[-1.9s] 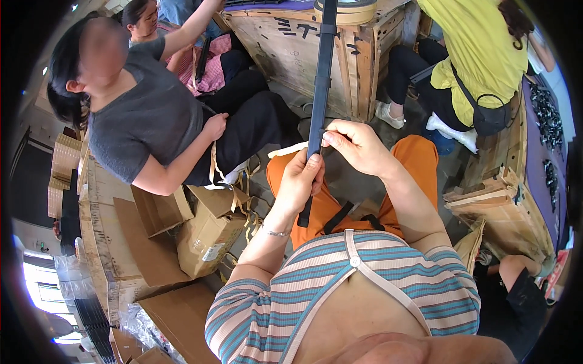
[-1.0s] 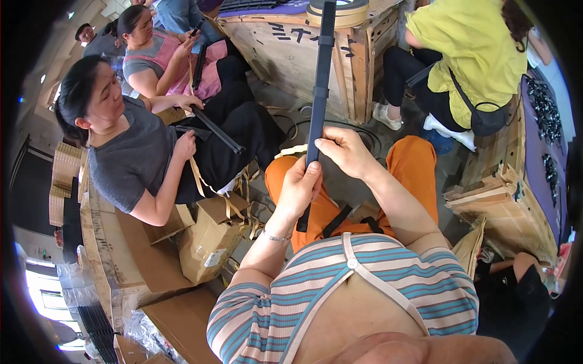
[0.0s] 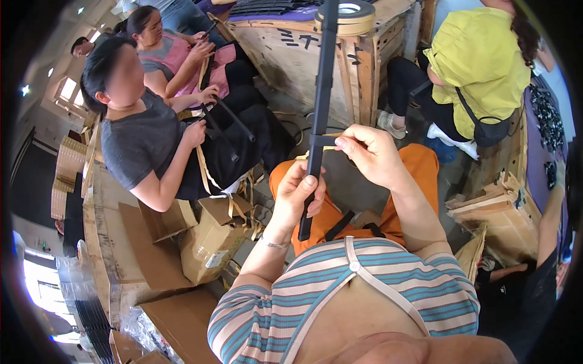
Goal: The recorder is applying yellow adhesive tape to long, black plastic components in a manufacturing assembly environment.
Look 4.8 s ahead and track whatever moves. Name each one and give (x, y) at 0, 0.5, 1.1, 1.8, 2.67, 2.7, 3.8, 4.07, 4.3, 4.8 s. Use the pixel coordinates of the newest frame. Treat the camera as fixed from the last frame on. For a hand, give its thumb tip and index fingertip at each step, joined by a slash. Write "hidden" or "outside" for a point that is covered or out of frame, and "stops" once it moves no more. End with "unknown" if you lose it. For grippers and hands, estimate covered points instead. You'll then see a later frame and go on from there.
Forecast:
long black plastic bar: (322, 105) (319, 92) (332, 93) (306, 91) (311, 95) (310, 94) (332, 84) (337, 79) (332, 75) (364, 72)
black tape strip with yellow backing: (337, 144) (332, 148) (337, 139) (337, 135) (353, 139) (353, 138) (354, 129) (339, 113) (334, 112) (331, 102)
left hand: (312, 176)/(321, 169) (321, 173)/(327, 167) (324, 157)/(320, 156) (304, 150)/(308, 151) (304, 147)/(312, 153) (306, 146)/(311, 151) (315, 134)/(331, 147) (321, 126)/(334, 136) (319, 124)/(331, 135) (334, 120)/(351, 142)
right hand: (339, 142)/(340, 148) (337, 144)/(342, 149) (340, 143)/(344, 145) (347, 138)/(357, 144) (360, 143)/(370, 151) (360, 143)/(370, 151) (361, 128)/(358, 127) (344, 117)/(342, 117) (337, 114)/(332, 116) (334, 116)/(329, 107)

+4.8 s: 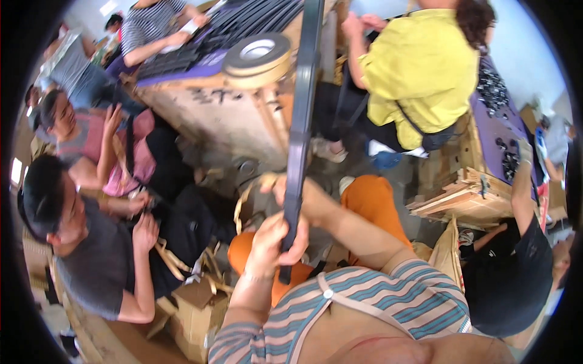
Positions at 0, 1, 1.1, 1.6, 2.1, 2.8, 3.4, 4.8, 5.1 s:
long black plastic bar: (299, 141) (287, 171) (286, 169) (282, 168) (279, 170) (283, 167) (286, 173) (312, 167) (327, 163)
black tape strip with yellow backing: (268, 184) (300, 188) (299, 185) (294, 181) (292, 184) (295, 184) (298, 188) (290, 217) (298, 220)
left hand: (279, 220)/(304, 231) (276, 223)/(290, 239) (275, 221)/(289, 236) (272, 216)/(283, 231) (272, 220)/(282, 234) (272, 221)/(285, 234) (278, 228)/(286, 238) (287, 328)/(314, 322) (286, 255)/(279, 251)
right hand: (276, 201)/(267, 189) (291, 202)/(278, 195) (288, 200)/(276, 193) (282, 195)/(272, 191) (281, 199)/(269, 189) (283, 198)/(274, 193) (286, 203)/(277, 199) (304, 216)/(302, 207) (313, 211)/(312, 204)

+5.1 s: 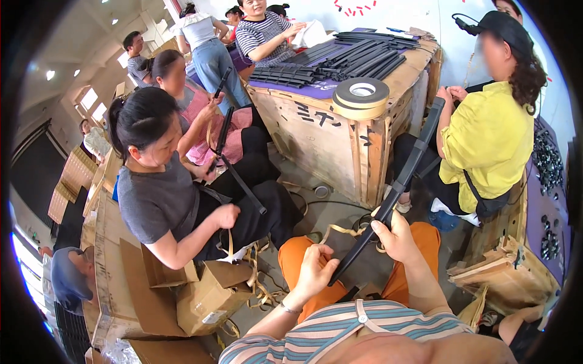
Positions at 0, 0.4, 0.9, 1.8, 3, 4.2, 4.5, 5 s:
long black plastic bar: (395, 191) (401, 192) (352, 171) (346, 174) (358, 187) (361, 182) (365, 182) (373, 179)
black tape strip with yellow backing: (361, 227) (362, 231) (379, 214) (351, 259) (357, 238) (354, 234) (357, 229) (363, 231)
left hand: (336, 259)/(331, 254) (346, 273)/(352, 277) (339, 243)/(346, 247) (351, 238)/(350, 233) (313, 235)/(348, 251) (323, 238)/(351, 250) (325, 238)/(352, 252) (333, 241)/(356, 257)
right hand: (374, 223)/(375, 219) (378, 223)/(378, 219) (382, 215)/(367, 217) (359, 263)/(355, 264) (357, 226)/(358, 231) (353, 226)/(354, 231) (353, 228)/(348, 227) (356, 231)/(356, 232)

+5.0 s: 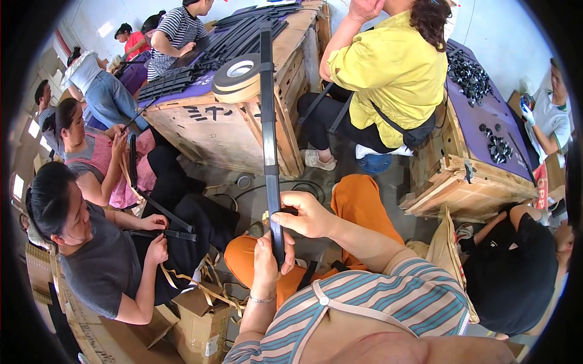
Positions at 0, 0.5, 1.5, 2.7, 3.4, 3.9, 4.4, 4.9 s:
long black plastic bar: (271, 157) (258, 154) (245, 166) (247, 173) (228, 170) (231, 170) (228, 175) (238, 185)
black tape strip with yellow backing: (281, 213) (270, 208) (284, 217) (271, 228) (258, 222) (258, 223) (260, 235) (287, 240)
left hand: (256, 236)/(288, 240) (276, 224)/(267, 222) (243, 242)/(268, 253) (257, 244)/(263, 270) (236, 227)/(259, 238) (236, 226)/(260, 239) (234, 228)/(258, 245) (237, 240)/(265, 266)
right hand: (275, 216)/(275, 217) (271, 210)/(278, 209) (287, 215)/(296, 217) (266, 233)/(257, 222) (261, 223)/(269, 217) (258, 227)/(255, 224) (254, 226)/(254, 228) (261, 223)/(262, 224)

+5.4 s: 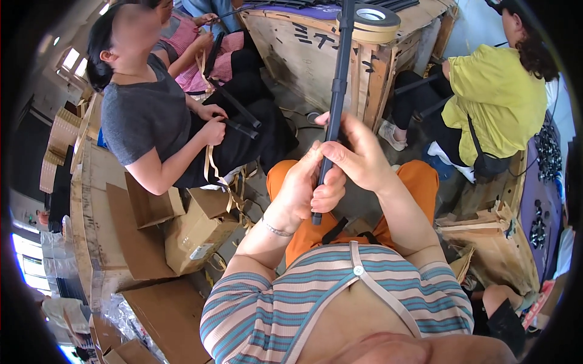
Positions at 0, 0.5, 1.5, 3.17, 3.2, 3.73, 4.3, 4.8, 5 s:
long black plastic bar: (339, 91) (333, 95) (310, 2) hidden hidden hidden hidden hidden hidden
long black plastic bar: hidden hidden hidden outside outside outside (370, 10) (320, 39) (288, 52)
black tape strip with yellow backing: (354, 171) (361, 159) (376, 162) (361, 162) (361, 161) (361, 161) (364, 170) (366, 172) (360, 157)
left hand: (312, 138)/(324, 181) (321, 138)/(328, 163) (306, 14)/(316, 22) (351, 1)/(344, 3) outside/(343, 3) (327, 4)/(326, 4) (351, 18)/(353, 26) (331, 73)/(334, 72) (312, 86)/(320, 90)
right hand: (324, 147)/(321, 123) (353, 162)/(358, 148) (370, 159)/(367, 160) (355, 163)/(353, 161) (354, 163)/(352, 162) (352, 161)/(351, 161) (353, 160)/(353, 159) (365, 159)/(356, 157) (360, 152)/(349, 144)

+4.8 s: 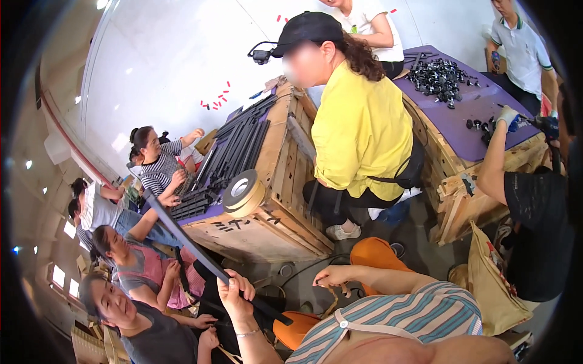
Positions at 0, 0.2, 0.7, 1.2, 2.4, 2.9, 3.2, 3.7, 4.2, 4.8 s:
long black plastic bar: (210, 264) (200, 287) (246, 293) (250, 292) (284, 330) (279, 337) (274, 327) stops
black tape strip with yellow backing: (330, 289) (306, 294) (280, 307) (289, 305) (320, 313) (309, 313) (278, 309) (275, 310) (273, 312) (272, 313)
left hand: (229, 278)/(233, 274) (224, 296)/(232, 293) (277, 312)/(279, 309) (255, 308)/(271, 305) (281, 329)/(297, 332) (275, 336)/(291, 338) (272, 333)/(289, 336) stops
right hand: (320, 284)/(315, 287) (302, 291)/(293, 292) (284, 313)/(270, 310) (293, 307)/(272, 291) (321, 306)/(324, 303) (307, 305)/(312, 307) (272, 305)/(276, 306) (268, 308)/(273, 308) (267, 309)/(273, 309) (263, 310)/(272, 310)

